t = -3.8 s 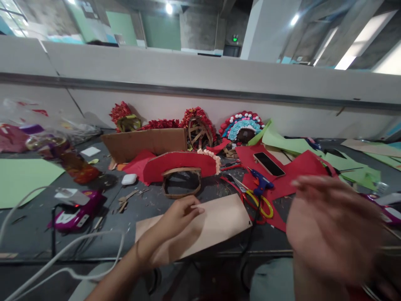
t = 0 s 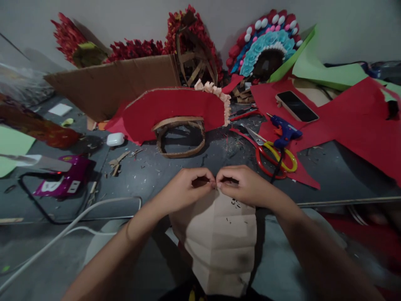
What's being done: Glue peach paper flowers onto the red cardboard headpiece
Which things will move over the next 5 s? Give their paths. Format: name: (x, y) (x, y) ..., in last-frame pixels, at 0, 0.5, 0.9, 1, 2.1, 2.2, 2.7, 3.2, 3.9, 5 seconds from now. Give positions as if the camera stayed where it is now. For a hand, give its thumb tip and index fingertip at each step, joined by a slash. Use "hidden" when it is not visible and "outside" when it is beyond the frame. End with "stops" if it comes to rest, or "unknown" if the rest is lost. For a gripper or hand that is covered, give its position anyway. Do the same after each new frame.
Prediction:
peach paper sheet: (216, 238) (224, 232) (217, 206) (215, 204) (219, 213) (218, 215) (209, 197) (209, 198) (211, 192) (210, 194)
red cardboard headpiece: (177, 117) (177, 117) (177, 117) (177, 117) (177, 117) (177, 117) (170, 103) (172, 103) (168, 99) (169, 99)
left hand: (213, 185)/(214, 188) (211, 174)/(211, 177) (203, 152)/(203, 152) (202, 151)/(201, 151) (204, 166)/(205, 152) (204, 167)/(204, 152) (200, 155)/(200, 141) (200, 156)/(200, 141) (197, 151)/(195, 138) (197, 149)/(195, 136)
right hand: (222, 186)/(220, 189) (222, 173)/(224, 177) (226, 143)/(228, 144) (227, 142)/(227, 141) (234, 143)/(235, 137) (233, 142)/(236, 135) (235, 139)/(239, 127) (236, 144)/(238, 128) (232, 146)/(244, 127) (236, 144)/(234, 138)

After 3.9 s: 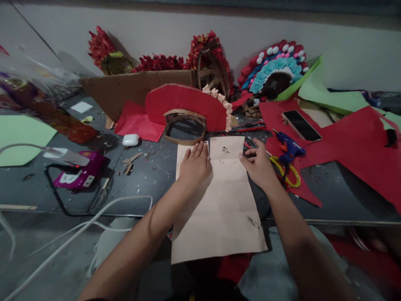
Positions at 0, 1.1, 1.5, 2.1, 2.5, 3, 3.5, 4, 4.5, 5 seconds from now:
peach paper sheet: (216, 199) (216, 201) (219, 198) (219, 188) (218, 183) (220, 176) (222, 175) (228, 164) (233, 163) (248, 160)
left hand: (207, 158)/(205, 145) (206, 156)/(205, 144) (208, 168)/(208, 161) (207, 166)/(206, 153) (206, 164)/(204, 151) (209, 174)/(207, 158) (208, 170)/(206, 155) (212, 175)/(210, 165) (210, 174)/(208, 158) (210, 173)/(209, 158)
right hand: (240, 157)/(252, 140) (244, 155)/(242, 149) (240, 156)/(243, 144) (243, 159)/(242, 151) (241, 163)/(247, 153) (244, 163)/(244, 157) (242, 169)/(247, 158) (246, 172)/(246, 161) (251, 170)/(251, 161) (263, 168)/(263, 158)

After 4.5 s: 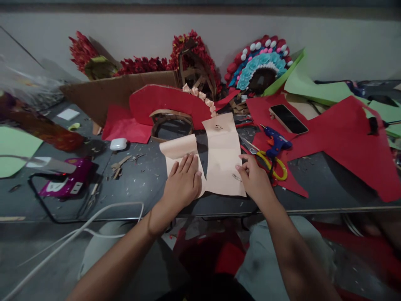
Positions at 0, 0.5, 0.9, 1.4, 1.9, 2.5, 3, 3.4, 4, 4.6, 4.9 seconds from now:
peach paper sheet: (221, 161) (235, 157) (239, 167) (221, 203) (216, 211) (222, 212) (226, 206) (227, 209) (232, 191) (231, 210) (230, 202)
long peach paper strip: hidden (184, 168) (201, 191) (195, 191) stops
left hand: (198, 173)/(197, 158) (198, 173)/(197, 158) (209, 187)/(212, 181) (194, 164)/(193, 164) (207, 175)/(209, 170) (208, 180)/(212, 169) (203, 175)/(208, 175) (209, 183)/(212, 182) (191, 169)/(193, 168) (209, 188)/(213, 190) (201, 184)/(206, 184)
right hand: (239, 167)/(239, 157) (250, 164)/(250, 154) (257, 165)/(253, 160) (240, 203)/(234, 203) (229, 180)/(225, 166) (228, 179)/(225, 166) (230, 174)/(226, 171) (221, 180)/(215, 177) (247, 168)/(243, 166) (225, 184)/(219, 183) (250, 166)/(248, 167)

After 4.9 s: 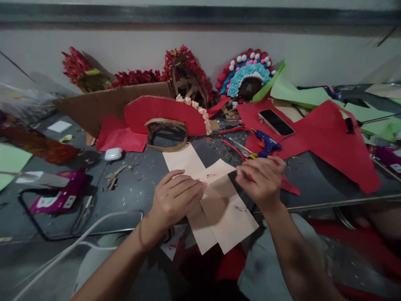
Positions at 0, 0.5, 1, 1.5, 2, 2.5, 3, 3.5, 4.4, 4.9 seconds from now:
peach paper sheet: (227, 205) (225, 213) (237, 242) (223, 219) (217, 214) (216, 211) (227, 200) (229, 192) (208, 173) (212, 182)
small peach paper square with black marks: hidden hidden hidden hidden hidden hidden (172, 190) (156, 182) (145, 181) (145, 181)
left hand: (198, 189)/(203, 188) (203, 189)/(210, 192) (212, 205)/(221, 199) (199, 192)/(200, 194) (192, 184)/(195, 189) (191, 176)/(188, 187) (177, 164)/(169, 176) (156, 156)/(150, 160) (189, 172)/(170, 151) (200, 182)/(196, 167)
right hand: (243, 168)/(241, 169) (223, 178)/(220, 180) (218, 220)/(214, 222) (201, 196)/(209, 201) (200, 185)/(201, 191) (202, 186)/(208, 191) (209, 171)/(216, 178) (212, 162)/(219, 169) (211, 159)/(211, 150) (212, 169)/(210, 158)

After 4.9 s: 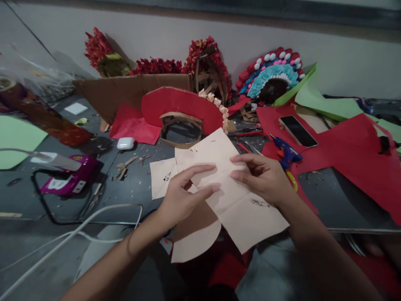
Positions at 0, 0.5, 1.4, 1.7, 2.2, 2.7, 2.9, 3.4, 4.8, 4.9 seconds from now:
peach paper sheet: (231, 188) (225, 187) (233, 200) (238, 181) (231, 179) (230, 177) (224, 170) (235, 189) (230, 224) (230, 224)
left hand: (217, 187)/(214, 169) (209, 178)/(212, 171) (207, 180)/(209, 181) (191, 166)/(191, 166) (211, 187)/(216, 185) (206, 177)/(210, 179) (204, 174)/(205, 179) (210, 179)/(210, 185) (217, 191)/(215, 196) (216, 187)/(214, 193)
right hand: (232, 175)/(230, 162) (228, 174)/(228, 168) (227, 177)/(219, 178) (243, 165)/(238, 166) (225, 184)/(219, 180) (244, 159)/(238, 158) (235, 163)/(234, 152) (236, 171)/(233, 174) (220, 192)/(222, 199) (220, 189)/(221, 195)

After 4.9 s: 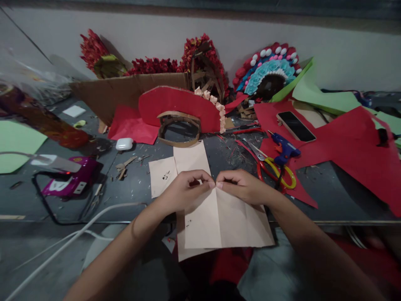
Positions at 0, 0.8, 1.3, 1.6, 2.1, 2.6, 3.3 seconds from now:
peach paper sheet: (229, 219) (243, 197) (242, 196) (240, 198) (229, 206) (220, 198) (217, 214)
small peach paper square: hidden (176, 188) (154, 175) (161, 176) stops
left hand: (214, 184)/(212, 189) (183, 155)/(168, 170) (158, 148)/(148, 162) (164, 149)/(156, 161) (220, 188)/(219, 172) (210, 173)/(207, 163) (214, 189)/(215, 192)
right hand: (218, 185)/(220, 191) (230, 172)/(234, 179) (229, 170)/(235, 178) (228, 172)/(234, 179) (219, 178)/(223, 185) (228, 197)/(221, 197) (223, 199)/(230, 202)

